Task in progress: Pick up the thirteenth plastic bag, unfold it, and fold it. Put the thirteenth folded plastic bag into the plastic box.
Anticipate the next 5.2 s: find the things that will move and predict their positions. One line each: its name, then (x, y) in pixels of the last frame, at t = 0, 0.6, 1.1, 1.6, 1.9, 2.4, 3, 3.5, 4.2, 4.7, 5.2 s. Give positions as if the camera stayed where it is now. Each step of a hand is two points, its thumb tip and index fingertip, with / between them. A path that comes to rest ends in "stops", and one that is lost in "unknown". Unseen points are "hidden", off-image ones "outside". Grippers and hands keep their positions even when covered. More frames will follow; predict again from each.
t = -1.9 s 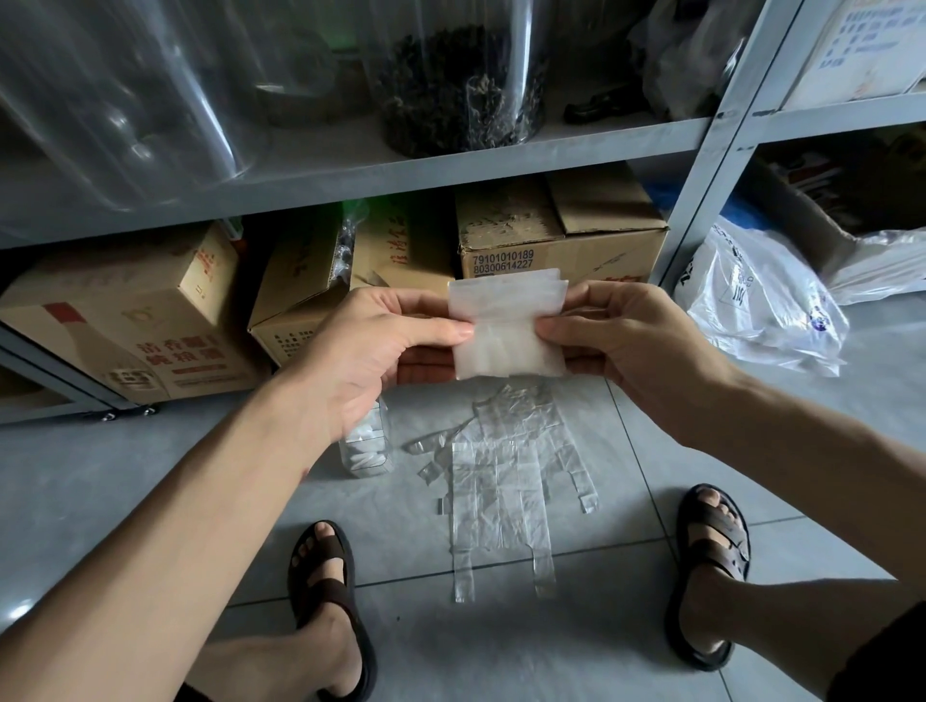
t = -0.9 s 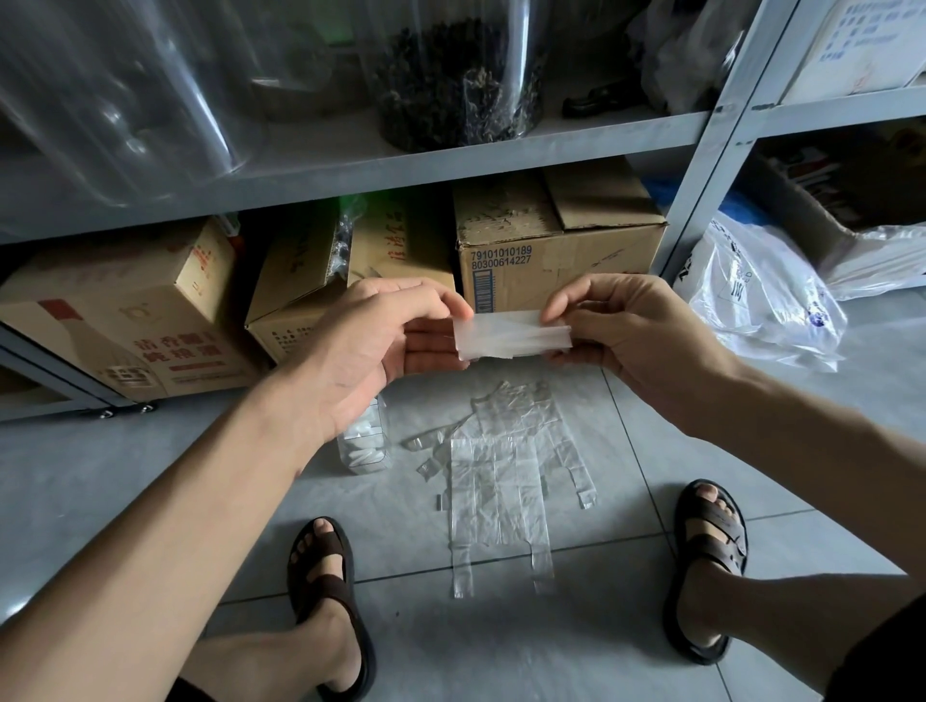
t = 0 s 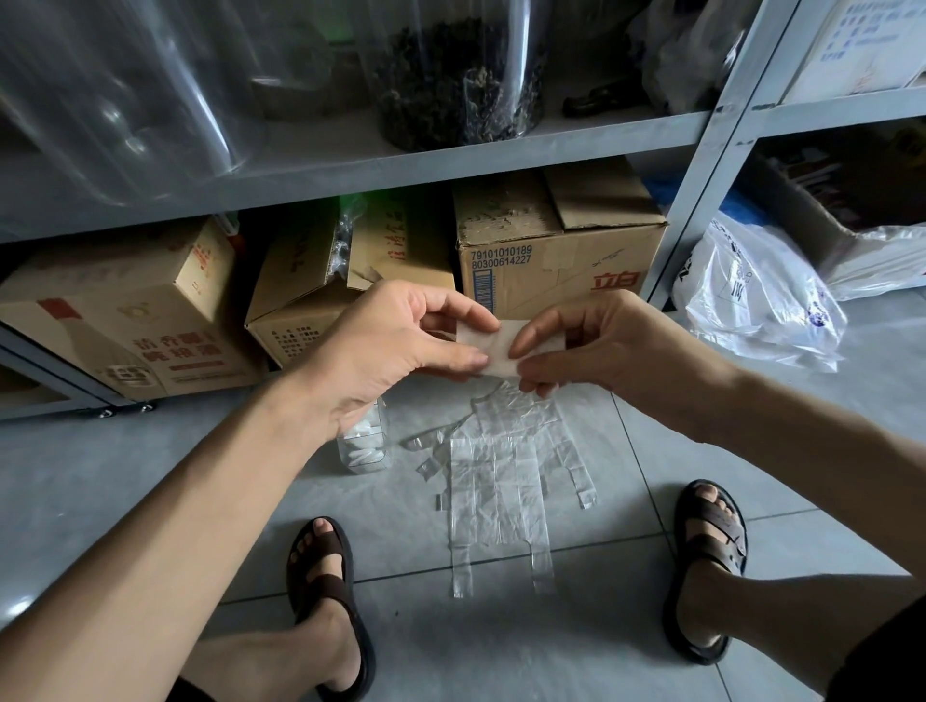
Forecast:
translucent plastic bag: (505, 347) (498, 322) (504, 360) (506, 336) (505, 336) (505, 341) (506, 354) (508, 351) (394, 373) (358, 395) (357, 413)
left hand: (481, 370)/(489, 329) (471, 330)/(481, 312) (482, 367)/(487, 296) (505, 351)/(494, 337) (494, 349)/(488, 338) (484, 339)/(500, 325) (469, 344)/(497, 347) (499, 366)/(497, 343) (380, 389)/(382, 352) (310, 397)/(307, 374) (332, 431)/(331, 437)
right hand: (527, 375)/(518, 361) (531, 365)/(522, 349) (525, 362)/(511, 347) (526, 347)/(528, 337) (519, 349)/(521, 338) (525, 341)/(527, 334) (532, 341)/(523, 343) (522, 356)/(522, 339) (403, 388)/(395, 372) (375, 405)/(365, 398) (372, 409)/(355, 417)

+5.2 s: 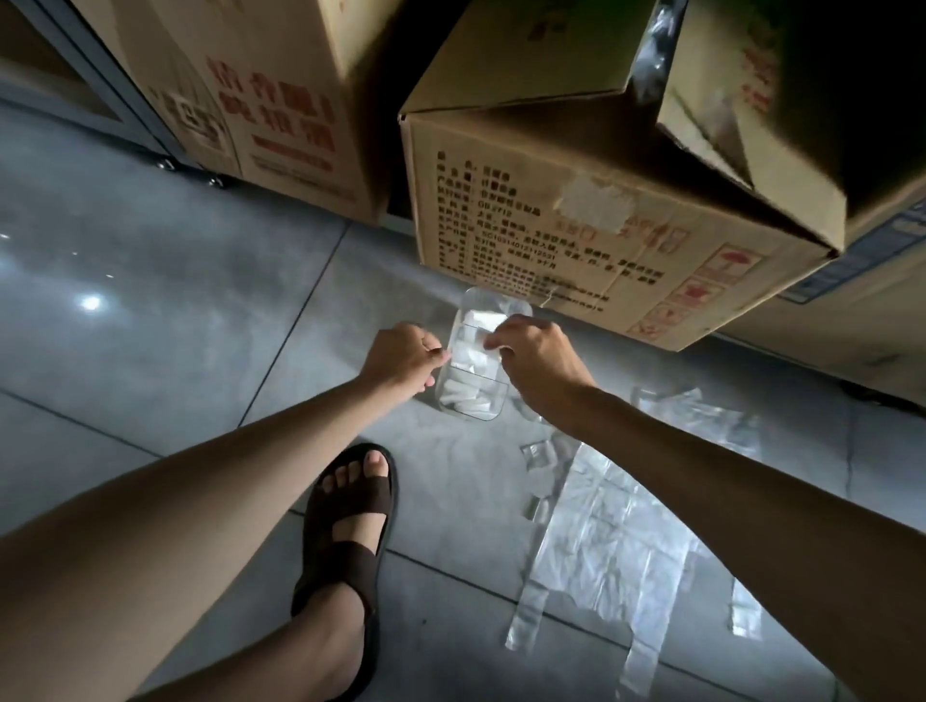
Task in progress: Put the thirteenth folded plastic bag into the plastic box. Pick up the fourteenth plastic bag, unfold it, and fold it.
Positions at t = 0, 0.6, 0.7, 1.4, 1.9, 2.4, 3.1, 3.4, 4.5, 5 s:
translucent plastic bag: (491, 344) (455, 386) (454, 390) (458, 386) hidden hidden hidden hidden hidden hidden
translucent plastic bag: (613, 541) (613, 541) (613, 541) (613, 541) (613, 541) (617, 533) (912, 542) hidden hidden hidden
left hand: (444, 351)/(437, 358) (435, 354)/(436, 366) (433, 353)/(435, 364) (437, 353)/(439, 360) (517, 398)/(529, 395) (540, 428)/(546, 426) (663, 524)/(631, 375) outside unknown
right hand: (515, 351)/(484, 348) (499, 428)/(480, 428) (486, 432)/(471, 424) (474, 420)/(456, 406) (648, 511)/(665, 470) (643, 513)/(666, 490) (859, 523)/(808, 507) unknown

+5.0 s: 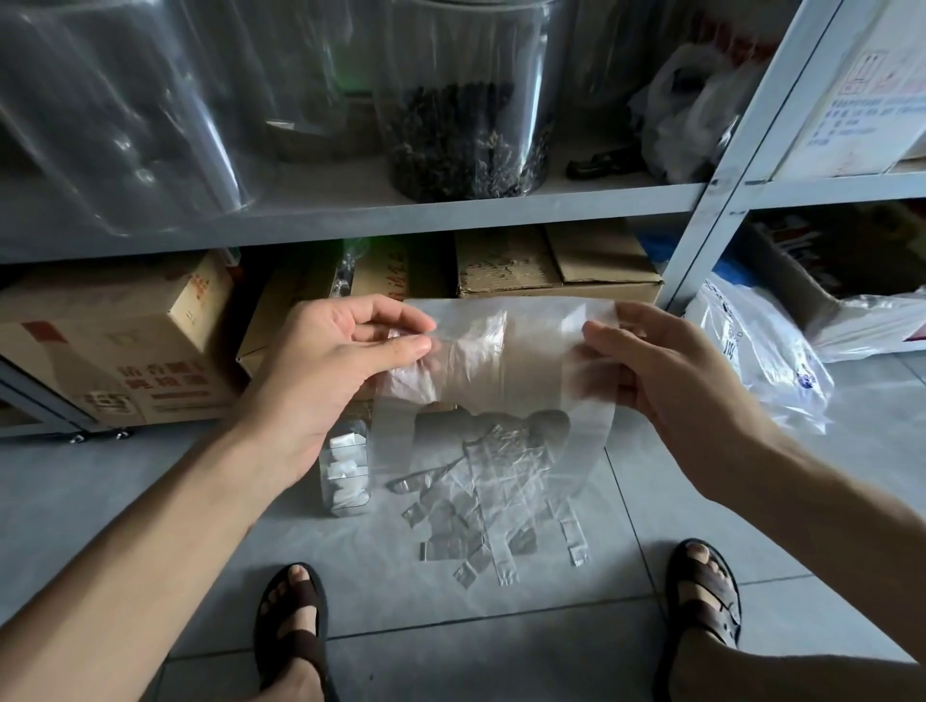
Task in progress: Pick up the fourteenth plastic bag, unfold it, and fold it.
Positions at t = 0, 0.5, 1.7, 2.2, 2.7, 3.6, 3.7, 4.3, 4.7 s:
translucent plastic bag: (501, 365) (498, 356) (500, 371) (501, 369) (507, 374) (501, 380) (499, 383) (509, 410) (497, 444)
left hand: (431, 352)/(434, 332) (394, 329)/(415, 322) (408, 338)/(414, 324) (409, 327)/(412, 314) (411, 324)/(415, 315) (410, 296)/(417, 300) (407, 296)/(413, 300) (460, 337)/(458, 354) (476, 415)/(482, 415)
right hand: (584, 330)/(582, 315) (579, 342)/(578, 312) (585, 344)/(577, 326) (587, 337)/(589, 321) (591, 341)/(594, 326) (597, 319)/(584, 318) (597, 318)/(584, 319) (579, 333)/(568, 336) (543, 360)/(534, 367)

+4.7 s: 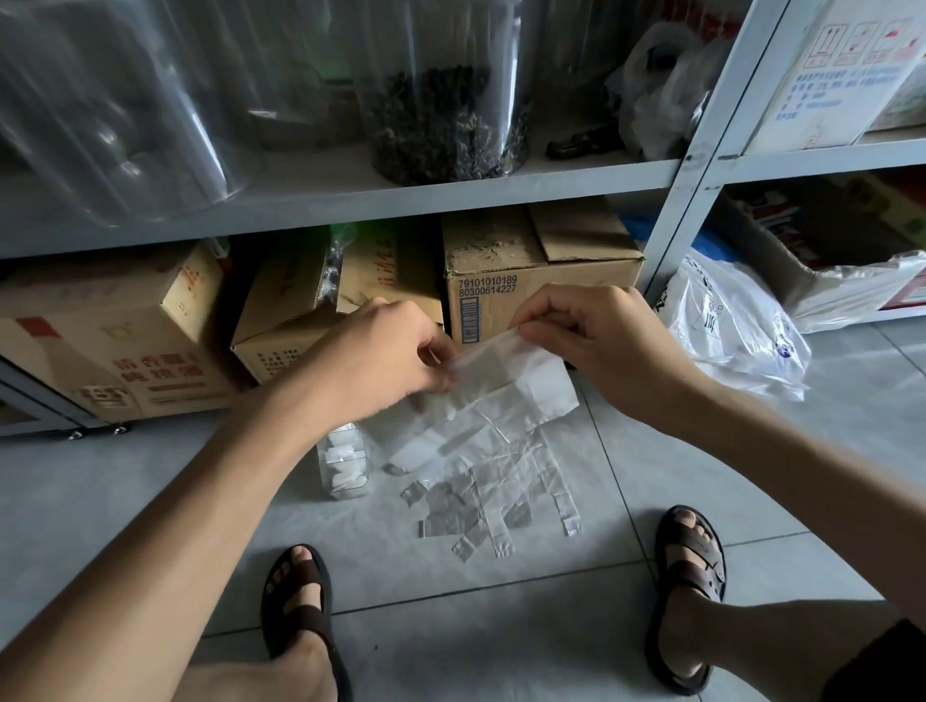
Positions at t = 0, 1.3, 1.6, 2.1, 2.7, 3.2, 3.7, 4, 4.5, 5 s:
translucent plastic bag: (477, 398) (444, 409) (445, 390) (432, 395) (426, 438) (427, 447) (430, 437) (413, 420) (475, 417) (471, 408)
left hand: (462, 382)/(467, 382) (414, 389)/(414, 407) (404, 375)/(417, 375) (406, 364)/(423, 360) (436, 403)/(455, 417) (430, 406)/(456, 411) (414, 395)/(444, 402) (403, 358)/(438, 362) (441, 353)/(472, 314) (451, 329)/(468, 325)
right hand: (522, 327)/(514, 334) (506, 406)/(504, 374) (496, 425)/(483, 421) (496, 437)/(491, 422) (428, 439)/(452, 320) (448, 458)/(447, 343) (459, 394)/(468, 375) (428, 429)/(437, 412) (469, 370)/(465, 354) (465, 367)/(468, 363)

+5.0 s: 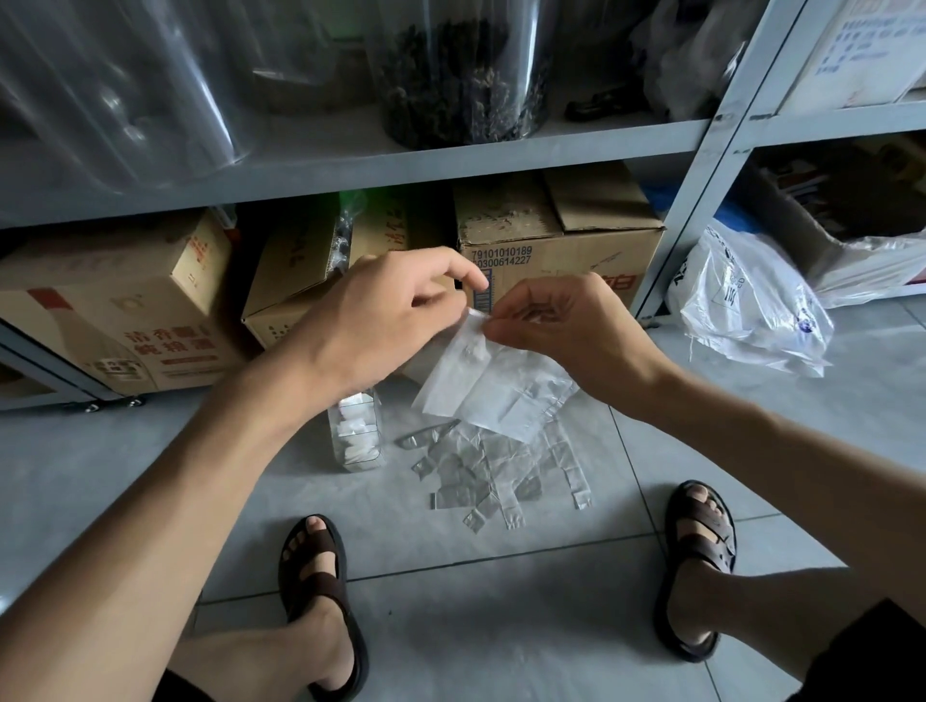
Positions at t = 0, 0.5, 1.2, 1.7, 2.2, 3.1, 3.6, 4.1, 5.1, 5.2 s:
translucent plastic bag: (492, 376) (477, 382) (459, 385) (464, 383) (513, 326) (500, 324) (499, 310) (508, 341) (506, 359) (507, 362)
left hand: (473, 293)/(489, 290) (466, 274)/(458, 290) (479, 290)/(470, 296) (467, 261)/(452, 300) (492, 335)/(488, 340) (474, 325)/(476, 320) (457, 321)/(464, 303) (443, 317)/(475, 313) (481, 326)/(494, 330) (493, 349)/(501, 337)
right hand: (486, 334)/(488, 330) (496, 339)/(495, 340) (499, 334)/(480, 335) (481, 352)/(476, 368) (535, 275)/(522, 295) (538, 318)/(525, 314) (553, 313)/(543, 303) (557, 307)/(547, 305) (536, 346)/(529, 327) (533, 345)/(525, 327)

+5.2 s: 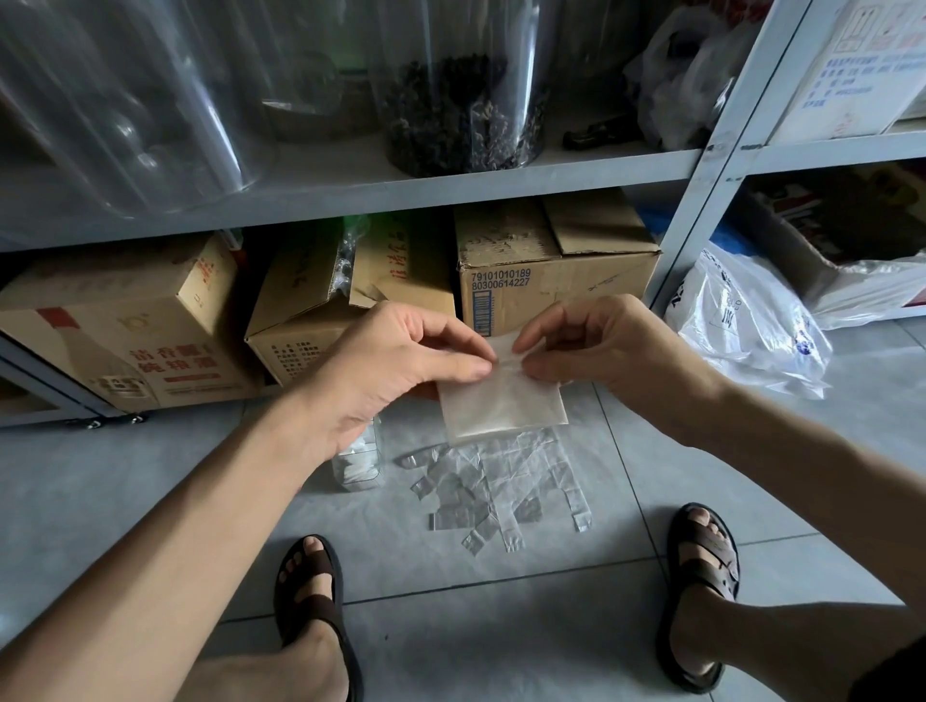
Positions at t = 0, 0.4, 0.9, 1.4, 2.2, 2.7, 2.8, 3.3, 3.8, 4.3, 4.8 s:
translucent plastic bag: (502, 388) (506, 391) (515, 337) (497, 380) (499, 349) (502, 352) (507, 355) (511, 363) (515, 363) (505, 383) (494, 363)
left hand: (488, 375)/(496, 363) (499, 383)/(505, 360) (456, 371)/(462, 345) (480, 370)/(479, 374) (470, 359)/(475, 355) (470, 357)/(477, 337) (468, 350)/(480, 337) (448, 351)/(481, 358) (481, 381)/(485, 359) (489, 400)/(494, 375) (468, 387)/(473, 357)
right hand: (527, 371)/(519, 353) (525, 358)/(522, 337) (545, 349)/(536, 315) (522, 381)/(508, 340) (530, 353)/(522, 353) (537, 351)/(539, 339) (545, 347)/(541, 338) (548, 349)/(537, 350) (550, 343)/(538, 350) (509, 406)/(514, 383) (528, 390)/(529, 374)

